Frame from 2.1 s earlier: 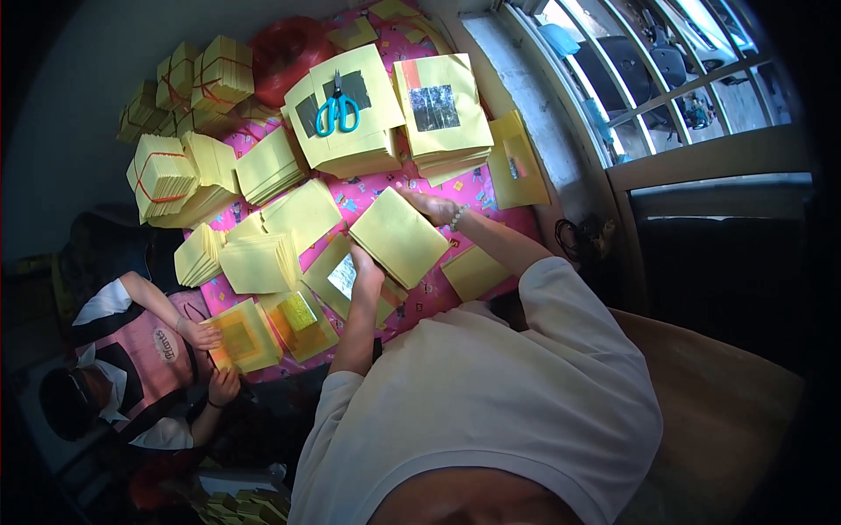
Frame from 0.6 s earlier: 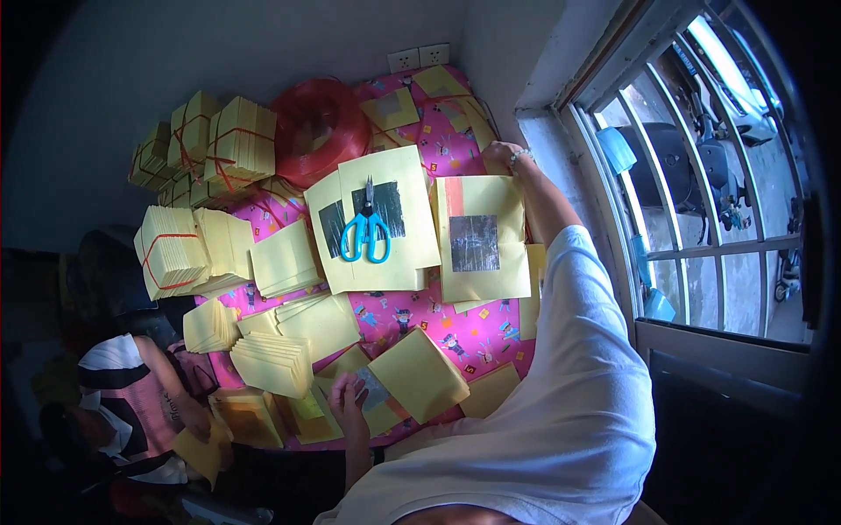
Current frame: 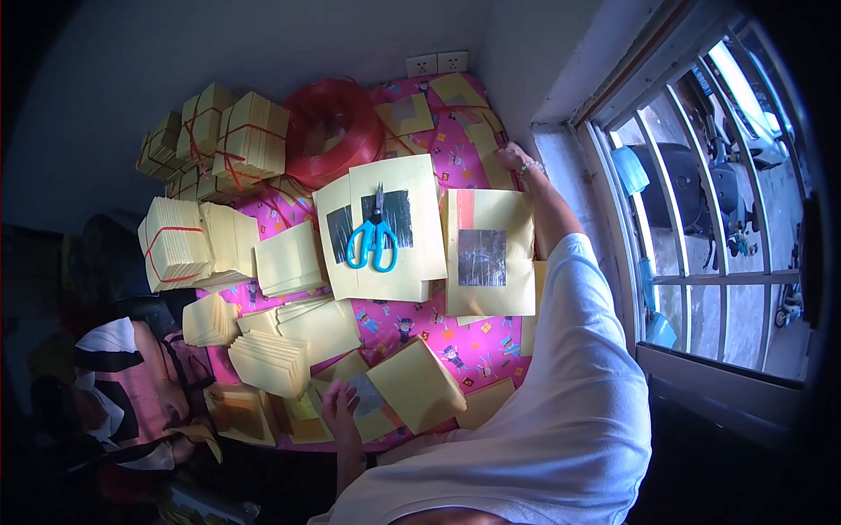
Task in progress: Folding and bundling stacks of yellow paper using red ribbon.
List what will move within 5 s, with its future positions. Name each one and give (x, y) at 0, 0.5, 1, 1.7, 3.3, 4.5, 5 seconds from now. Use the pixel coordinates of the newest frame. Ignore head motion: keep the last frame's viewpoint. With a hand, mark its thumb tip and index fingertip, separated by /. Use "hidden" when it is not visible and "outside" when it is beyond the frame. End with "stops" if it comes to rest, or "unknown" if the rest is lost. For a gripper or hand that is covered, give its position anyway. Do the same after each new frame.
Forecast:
length of red ribbon: (491, 121) (519, 114) (560, 104) (398, 420) (420, 377) (423, 360) (429, 351)
left hand: (341, 394)/(338, 383) (346, 393)/(344, 380) (351, 408)/(354, 389) (371, 410)/(398, 402) (370, 397)/(378, 387) (380, 383)/(386, 379) (390, 371)/(395, 372)
right hand: (493, 152)/(497, 156) (527, 115)/(524, 108) (592, 127)/(578, 113) (417, 479)/(404, 484) (455, 358)/(450, 361) (458, 332)/(456, 337) (455, 328)/(455, 334)

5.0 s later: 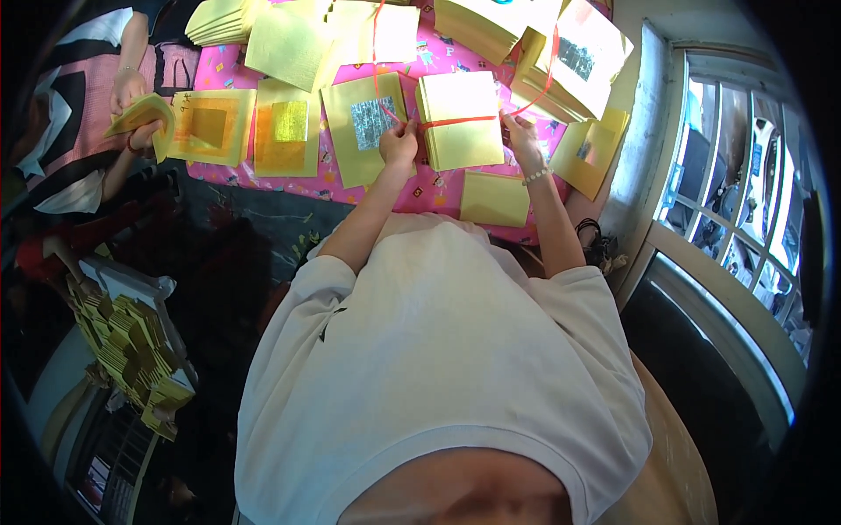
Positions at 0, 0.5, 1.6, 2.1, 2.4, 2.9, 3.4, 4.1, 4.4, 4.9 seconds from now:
length of red ribbon: (461, 119) (464, 124) (470, 126) (437, 121) (471, 117) (466, 106) (466, 116) (466, 115) (468, 131) (448, 131)
left hand: (411, 121)/(411, 128) (415, 121)/(414, 128) (422, 114)/(436, 114) (440, 117)/(449, 114) (452, 147)/(458, 140) (461, 126)/(458, 128) (466, 100)/(465, 115) (469, 96)/(470, 108) (478, 100)/(465, 105) (468, 102)/(465, 108)
right hand: (501, 109)/(495, 116) (486, 111)/(483, 114) (473, 108)/(465, 105) (502, 86)/(492, 88) (482, 79)/(473, 83) (477, 100)/(479, 96) (472, 127)/(474, 118) (479, 119)/(478, 110) (461, 145)/(463, 133) (454, 148)/(455, 136)

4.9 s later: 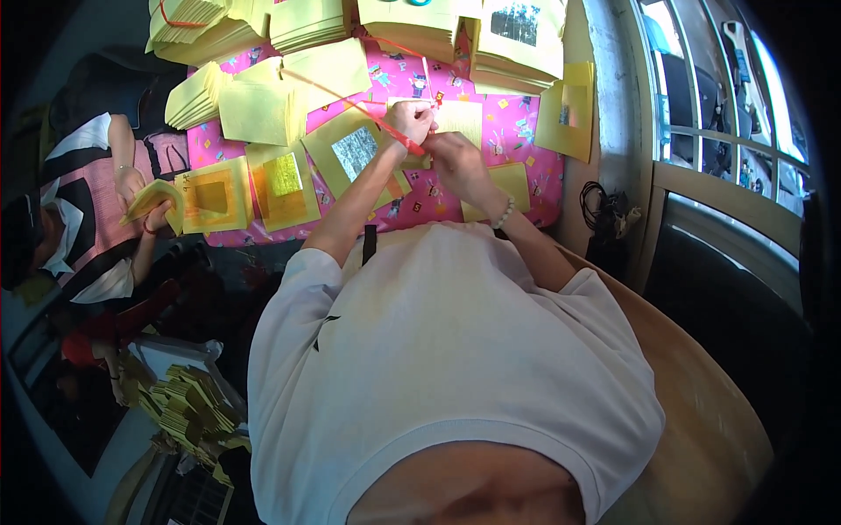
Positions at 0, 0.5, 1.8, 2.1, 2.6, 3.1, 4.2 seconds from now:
length of red ribbon: (423, 142) (436, 126) (434, 131) (435, 133) (435, 134) (433, 133) (438, 139)
left hand: (434, 109)/(435, 115) (429, 115)/(437, 107) (415, 142)/(422, 138) (411, 141)/(419, 143) (403, 138)/(410, 135) (373, 134)/(380, 128) (385, 128)/(384, 136)
right hand: (432, 156)/(429, 145) (442, 96)/(446, 102) (472, 128)/(479, 131) (479, 131)/(482, 132) (486, 134)/(486, 135) (503, 143)/(496, 144) (480, 137)/(481, 145)

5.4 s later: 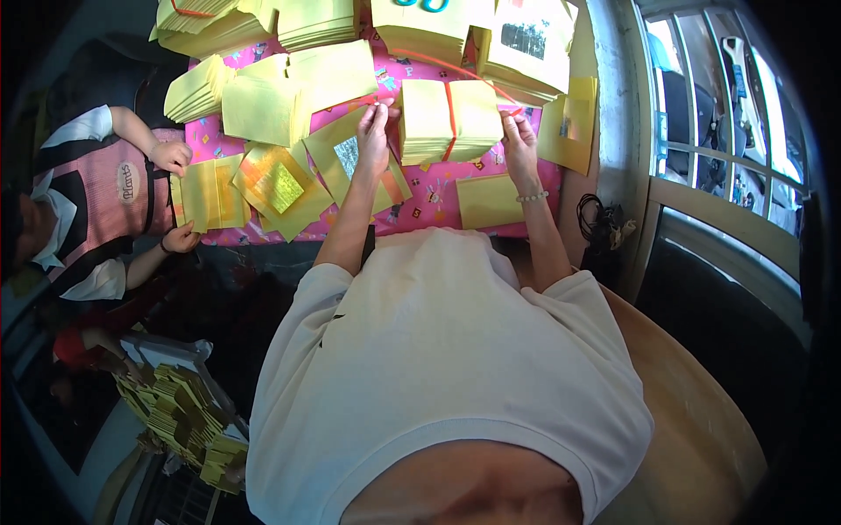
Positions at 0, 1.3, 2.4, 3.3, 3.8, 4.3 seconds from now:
length of red ribbon: (452, 121) (445, 125) (459, 120) (467, 129) (463, 135) (448, 133)
left hand: (379, 105)/(389, 101) (466, 136)/(468, 131) (479, 122)/(479, 126) (469, 129)/(478, 125) (472, 133)/(474, 133) (455, 138)/(450, 135)
right hand: (510, 118)/(506, 117) (476, 133)/(478, 126) (484, 138)/(478, 130) (482, 125)/(474, 120) (484, 127)/(491, 124) (489, 131)/(496, 132)

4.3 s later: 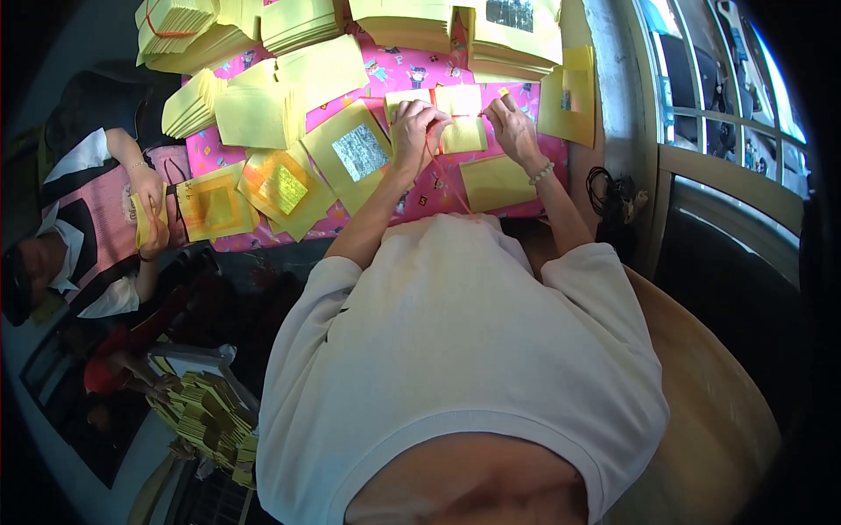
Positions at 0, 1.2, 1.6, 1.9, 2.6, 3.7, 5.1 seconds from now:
length of red ribbon: (444, 118) (467, 106) (473, 105) (471, 109) (468, 116) (462, 109) (434, 116)
left hand: (451, 123)/(445, 120) (467, 109)/(465, 99) (469, 111)/(470, 108) (469, 109)/(469, 107) (467, 114)/(468, 110) (466, 109)/(474, 104) (387, 108)/(362, 105)
right hand: (487, 112)/(493, 112) (474, 111)/(487, 110) (478, 107)/(488, 102) (484, 126)/(492, 120) (482, 123)/(486, 122) (476, 104)/(467, 101) (471, 102)/(467, 105)

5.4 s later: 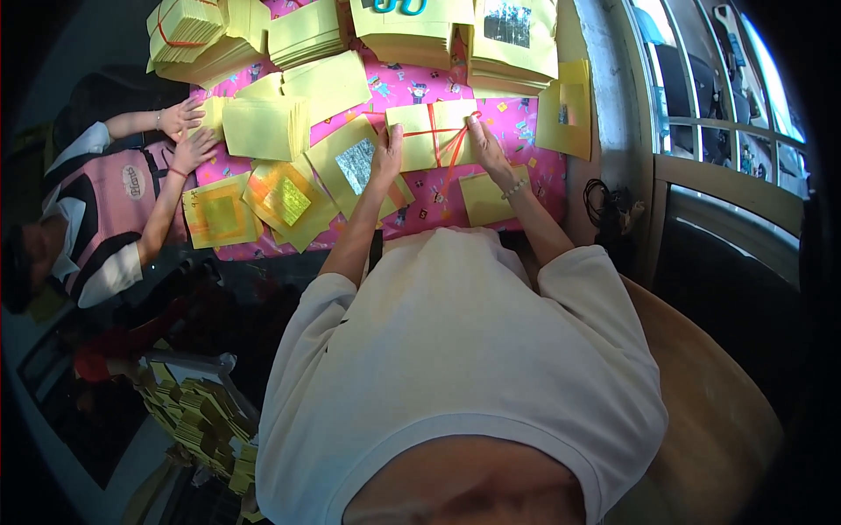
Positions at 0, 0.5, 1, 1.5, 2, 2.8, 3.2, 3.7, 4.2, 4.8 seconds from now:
length of red ribbon: (438, 133) (436, 129) (436, 134) (436, 135) (436, 137) (434, 136) (436, 134) (437, 133) (435, 135) (438, 149)
left hand: (399, 125)/(394, 121) (422, 146)/(385, 117) (411, 133)/(397, 129) (402, 128)/(394, 128) (405, 111)/(395, 110) (393, 108)/(390, 108) (402, 132)/(395, 125) (407, 132)/(389, 126) (406, 133)/(398, 131) (382, 111)/(392, 122)
right hand: (474, 119)/(465, 123) (469, 142)/(475, 118) (466, 131)/(465, 121) (467, 120)/(471, 114) (462, 115)/(472, 103) (469, 102)/(467, 102) (480, 129)/(462, 131) (480, 123)/(469, 126) (476, 129)/(472, 136) (491, 111)/(477, 127)

